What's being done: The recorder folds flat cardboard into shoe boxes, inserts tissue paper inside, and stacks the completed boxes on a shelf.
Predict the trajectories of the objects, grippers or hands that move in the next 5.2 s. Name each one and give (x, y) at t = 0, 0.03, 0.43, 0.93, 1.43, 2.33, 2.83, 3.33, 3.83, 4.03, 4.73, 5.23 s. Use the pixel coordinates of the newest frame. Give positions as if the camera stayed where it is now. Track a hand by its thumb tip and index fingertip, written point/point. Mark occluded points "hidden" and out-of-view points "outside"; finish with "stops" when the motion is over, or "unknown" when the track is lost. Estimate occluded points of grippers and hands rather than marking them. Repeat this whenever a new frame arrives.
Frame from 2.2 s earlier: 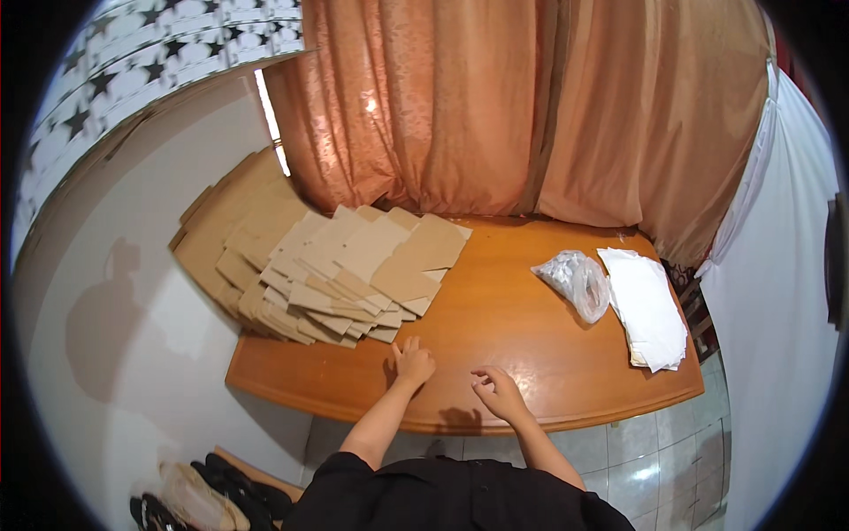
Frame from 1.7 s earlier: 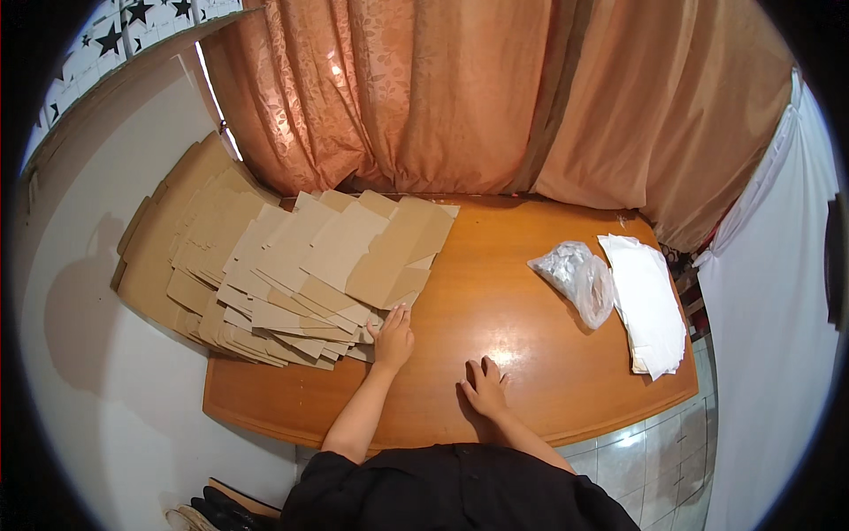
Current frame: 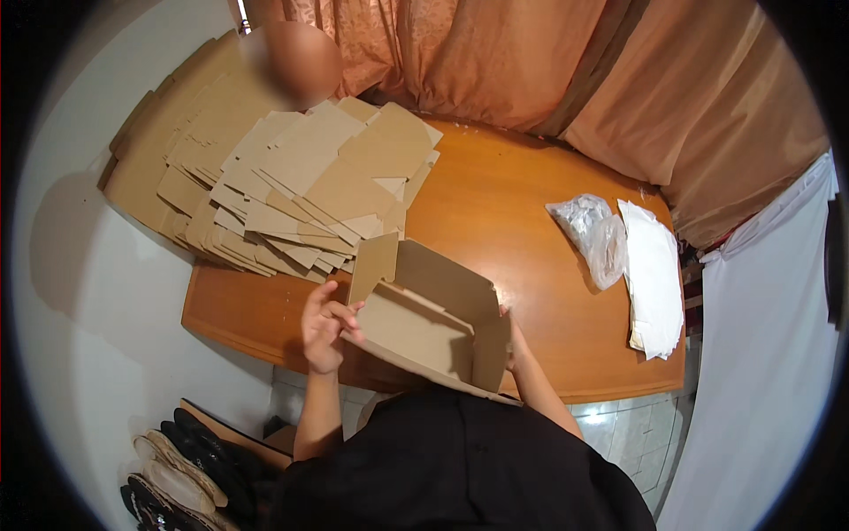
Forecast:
brown cardboard shoe box: (430, 319) (428, 326) (424, 339) (445, 343) (432, 340) (453, 330) (464, 334) (482, 311) stops
left hand: (327, 313)/(332, 284) (312, 312)/(326, 282) (318, 303)/(325, 288) (355, 291)/(379, 301) (363, 281)/(384, 293) (391, 256)/(410, 262) (404, 264)/(419, 272) (381, 236)/(387, 233) (438, 304)/(433, 265) (424, 289)/(414, 252) (429, 294)/(448, 283) (447, 309)/(448, 296)
right hand: (495, 309)/(480, 310) (498, 309)/(481, 312) (513, 298)/(502, 306) (543, 279)/(528, 280) (527, 299)/(511, 315) (533, 297)/(519, 298) (539, 297)/(521, 298) (582, 312)/(574, 304) (562, 315)/(572, 293) (568, 326)/(577, 297) (544, 312)/(554, 290) (524, 315)/(551, 277)

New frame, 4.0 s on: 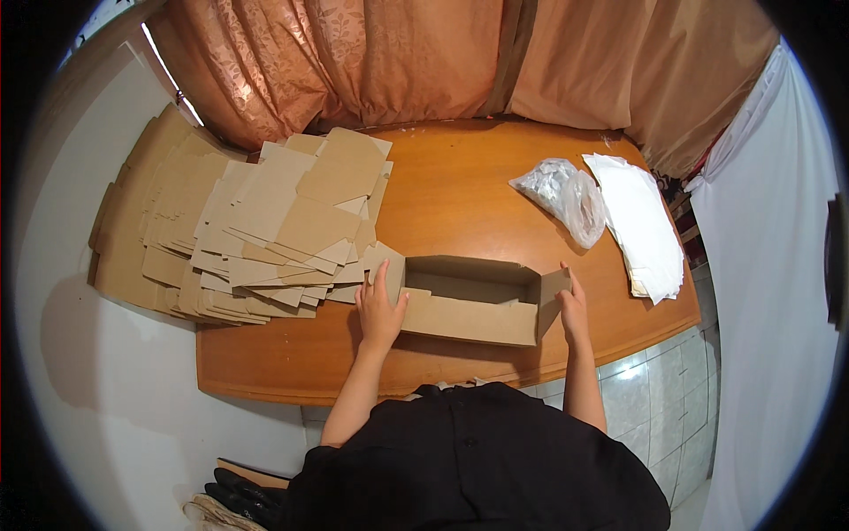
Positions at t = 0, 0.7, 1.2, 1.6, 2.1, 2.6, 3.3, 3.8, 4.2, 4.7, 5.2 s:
brown cardboard shoe box: (471, 300) (471, 302) (468, 298) (469, 300) (467, 302) (471, 304) (473, 299) (488, 281) stops
left hand: (407, 296)/(387, 263) (411, 300)/(425, 284) (434, 309)/(433, 297) (437, 309)/(433, 300) (435, 306)/(432, 291) (439, 292)/(426, 257) (409, 263)/(412, 267) (400, 297)/(400, 289) (415, 328)/(412, 315) (435, 349)/(435, 347) (441, 354)/(439, 351)
right hand: (559, 293)/(562, 262) (531, 286)/(533, 262) (510, 295)/(527, 250) (511, 295)/(527, 252) (515, 294)/(523, 264) (513, 300)/(519, 284) (552, 274)/(532, 289) (556, 310)/(553, 303) (544, 335)/(552, 323) (504, 343)/(511, 330) (496, 340)/(502, 323)

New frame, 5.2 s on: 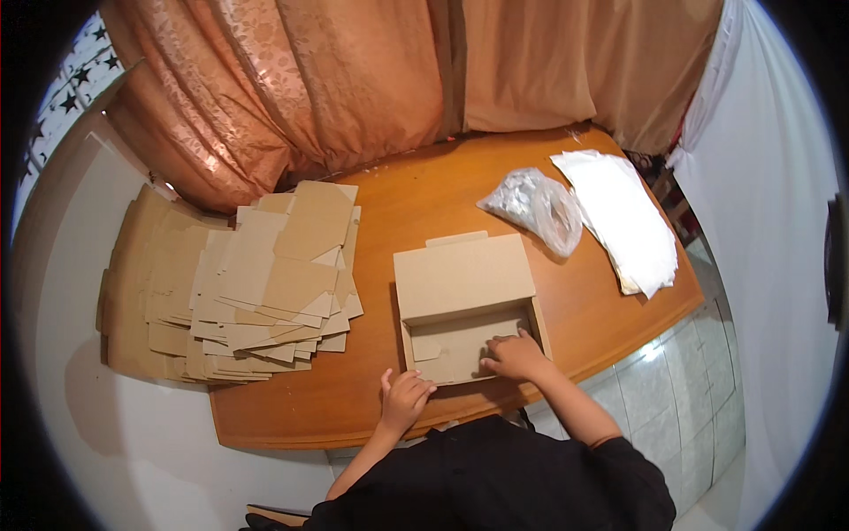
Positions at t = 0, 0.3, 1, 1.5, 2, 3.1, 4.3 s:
brown cardboard shoe box: (470, 313) (479, 302) (496, 293) (491, 297) (491, 297) hidden (473, 307)
white tissue paper sheet: (621, 218) (621, 218) (621, 218) (621, 218) (627, 215) (530, 278) (478, 342)
left hand: (432, 387)/(430, 385) (456, 370)/(457, 360) (555, 333)/(535, 310) (578, 326)/(573, 309) (602, 257)/(598, 243) (462, 263)/(455, 260) (487, 356)/(503, 344)
right hand: (485, 366)/(491, 346) (507, 334)/(502, 314) (573, 243)/(568, 234) (601, 239)/(601, 240) (600, 230)/(600, 229) (576, 210)/(571, 211) (540, 304)/(541, 287)

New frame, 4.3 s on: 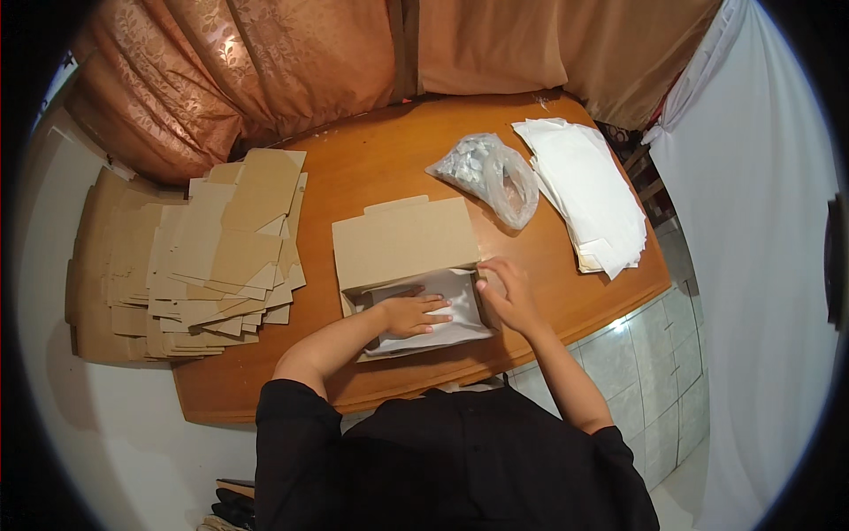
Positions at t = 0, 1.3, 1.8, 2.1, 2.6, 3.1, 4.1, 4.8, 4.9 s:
brown cardboard shoe box: (413, 281) (417, 282) (417, 282) (417, 282) (417, 282) (417, 282) (422, 276) (475, 282) (475, 284)
white tissue paper sheet: (424, 316) (433, 314) (443, 313) (441, 314) (438, 311) (430, 317) (435, 311) (480, 302) (476, 306)
small silica gel sachet: hidden hidden hidden (512, 191) (505, 275) (485, 288) (446, 314) hidden hidden
left hand: (433, 330)/(451, 319) (455, 337)/(441, 338) (457, 318)/(451, 309) (458, 314)/(451, 309) (422, 333)/(415, 328) (413, 296)/(415, 282) (404, 345)/(394, 330) (441, 332)/(436, 327) (443, 336)/(437, 330)
right hand: (484, 282)/(486, 264) (495, 196)/(495, 190) (497, 201)/(495, 193) (510, 199)/(513, 199) (503, 265)/(498, 260) (458, 293)/(453, 283) (481, 233)/(483, 212) (519, 287)/(554, 235) (512, 288)/(548, 239)

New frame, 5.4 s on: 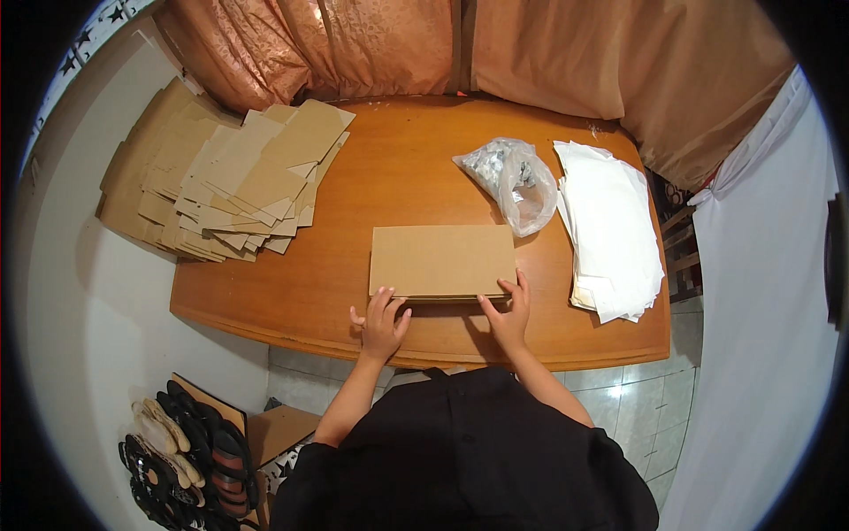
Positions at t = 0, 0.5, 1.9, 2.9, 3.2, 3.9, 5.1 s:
left hand: (407, 311)/(404, 300) (420, 301)/(415, 289) unknown
right hand: (483, 298)/(500, 283) (499, 241)/(503, 224) outside unknown

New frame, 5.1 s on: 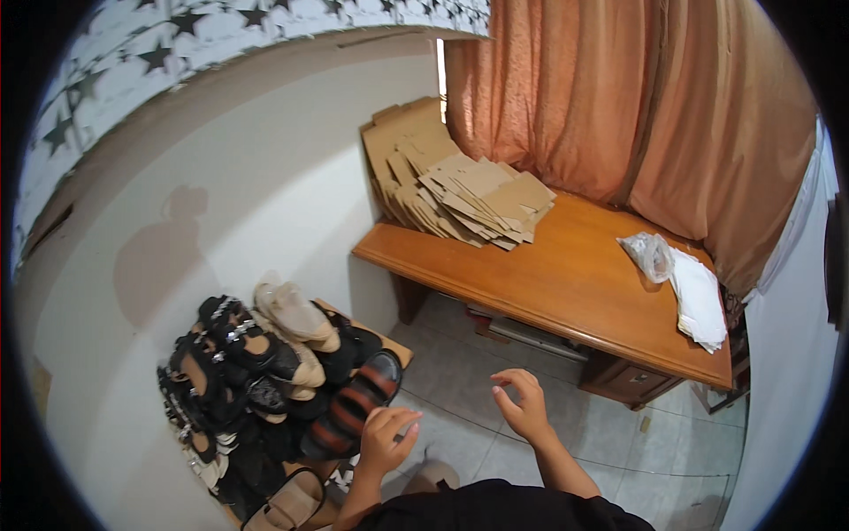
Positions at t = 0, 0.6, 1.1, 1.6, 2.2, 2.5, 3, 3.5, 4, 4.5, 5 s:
brown cardboard shoe box: (496, 192) (496, 192) (496, 192) (517, 185) (514, 174) (551, 186) (573, 216) (592, 277) (594, 283) (599, 282) (610, 258)
left hand: (416, 426)/(418, 416) (502, 242)/(502, 242) (502, 219)/(494, 220) (523, 235)/(516, 212) (511, 207)/(511, 210) (485, 178)/(489, 183) (527, 195)/(529, 205) (547, 244)/(555, 257) (556, 242)/(559, 261) (556, 241)/(560, 250) (573, 273)/(566, 243)
right hand: (496, 391)/(495, 380) (533, 243)/(534, 237) (521, 248)/(522, 245) (532, 255)/(533, 253) (549, 254)/(553, 249) (615, 239)/(619, 246) (618, 248)/(607, 254) (641, 280)/(628, 281) (628, 292)/(619, 301) (638, 301)/(632, 304) (642, 292)/(642, 282)

